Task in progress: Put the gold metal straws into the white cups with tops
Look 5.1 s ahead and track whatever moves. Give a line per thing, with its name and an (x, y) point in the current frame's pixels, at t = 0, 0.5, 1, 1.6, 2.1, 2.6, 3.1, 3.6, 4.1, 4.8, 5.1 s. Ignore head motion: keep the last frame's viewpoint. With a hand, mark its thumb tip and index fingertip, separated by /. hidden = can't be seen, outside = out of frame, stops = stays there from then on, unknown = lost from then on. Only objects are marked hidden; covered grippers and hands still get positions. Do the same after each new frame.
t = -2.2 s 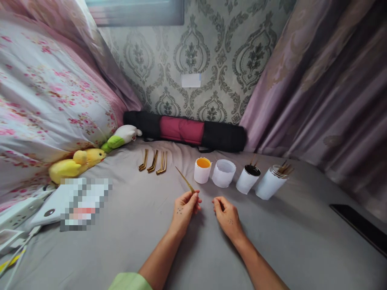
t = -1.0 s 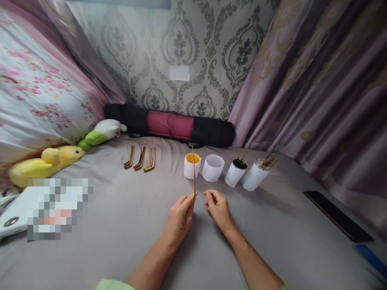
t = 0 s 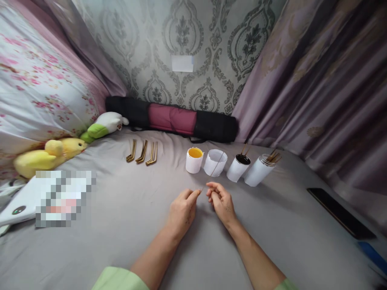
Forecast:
gold metal straw: (212, 173) (215, 178) (217, 181) (217, 183) (217, 183) (220, 182) (221, 182) (219, 185) (220, 186) stops
left hand: (195, 200)/(202, 190) (195, 201)/(202, 192) (196, 201)/(202, 194) (196, 200)/(201, 196) (195, 196)/(199, 194) (200, 193)/(201, 195) (203, 196)/(206, 200) (204, 200)/(207, 201) stops
right hand: (212, 193)/(208, 185) (212, 194)/(207, 185) (211, 194)/(206, 185) (211, 189)/(206, 186) (212, 187)/(208, 186) (217, 185)/(211, 186) (217, 185)/(212, 188) (220, 185)/(211, 190) (228, 181)/(218, 182) (237, 173)/(228, 176) (241, 170)/(233, 172)

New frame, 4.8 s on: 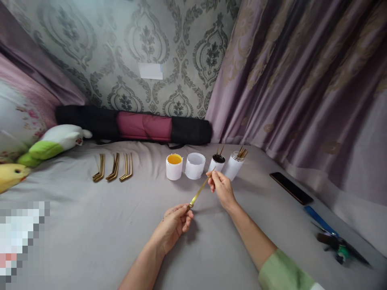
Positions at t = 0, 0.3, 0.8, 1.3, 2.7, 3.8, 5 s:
gold metal straw: (201, 188) (202, 189) (202, 190) (212, 183) (241, 148) (228, 150) (224, 154)
left hand: (189, 206)/(191, 206) (189, 206)/(191, 206) (189, 206)/(189, 206) (185, 204)/(188, 203) (181, 201)/(184, 201) stops
right hand: (214, 172)/(207, 176) (217, 169)/(211, 172) (220, 169)/(214, 172) (232, 163)/(226, 167) (267, 131)/(261, 135) (240, 134)/(236, 136) (231, 143)/(227, 145)

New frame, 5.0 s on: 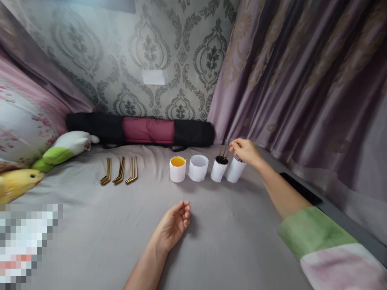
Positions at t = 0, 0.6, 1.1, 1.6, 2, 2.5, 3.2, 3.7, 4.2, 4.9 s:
right hand: (233, 144)/(230, 147) (230, 149)/(227, 152) (230, 149)/(226, 151) (224, 148)/(222, 152) (225, 148)/(222, 151) (225, 148)/(222, 151) (225, 148)/(222, 150) (229, 146)/(227, 149) (239, 149)/(234, 150) (208, 179)/(205, 182)

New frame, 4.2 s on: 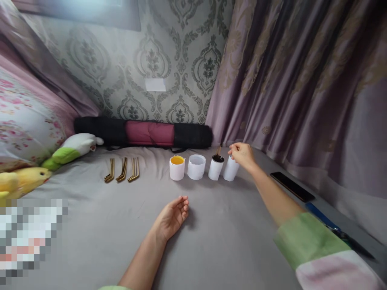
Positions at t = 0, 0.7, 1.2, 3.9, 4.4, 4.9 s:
left hand: (184, 198)/(186, 198) (184, 197)/(186, 198) (181, 194)/(184, 195) (139, 177)/(138, 176) stops
right hand: (233, 147)/(229, 148) (205, 174)/(203, 178) (190, 188)/(190, 196) (192, 191)/(191, 198) stops

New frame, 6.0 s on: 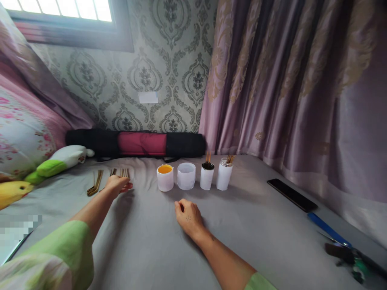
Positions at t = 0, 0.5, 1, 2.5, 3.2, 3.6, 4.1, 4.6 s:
gold metal straw: (129, 178) (133, 178) (137, 179) (145, 189) (156, 183) (165, 181) (177, 186) (178, 191)
left hand: (131, 181)/(130, 181) (137, 182)/(136, 181) (142, 184)/(142, 181) (154, 202)/(158, 196) (161, 211)/(166, 202) (164, 214)/(171, 205) (167, 219)/(175, 211) (166, 221)/(176, 219)
right hand: (177, 203)/(177, 210) (177, 203)/(176, 210) (177, 203)/(176, 210) (176, 203)/(175, 209) (177, 203)/(174, 206) (177, 200)/(175, 202) (181, 193)/(177, 196) (178, 195)/(175, 197)

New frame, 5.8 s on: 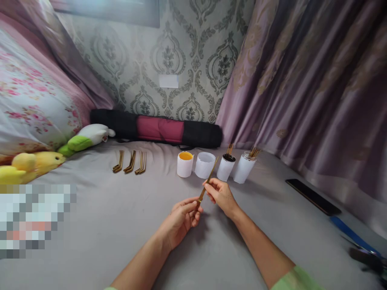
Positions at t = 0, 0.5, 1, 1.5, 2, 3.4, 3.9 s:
gold metal straw: (207, 182) (208, 186) (209, 185) (237, 166) (252, 145) (232, 153) (231, 154)
left hand: (199, 203)/(201, 199) (199, 205)/(200, 200) (197, 204)/(198, 202) (192, 200)/(193, 198) stops
right hand: (206, 184)/(205, 186) (218, 166)/(214, 168) (224, 161)/(222, 166) (262, 145)/(260, 149) (273, 124)/(271, 129) (234, 143)/(235, 146) (234, 145)/(233, 149)

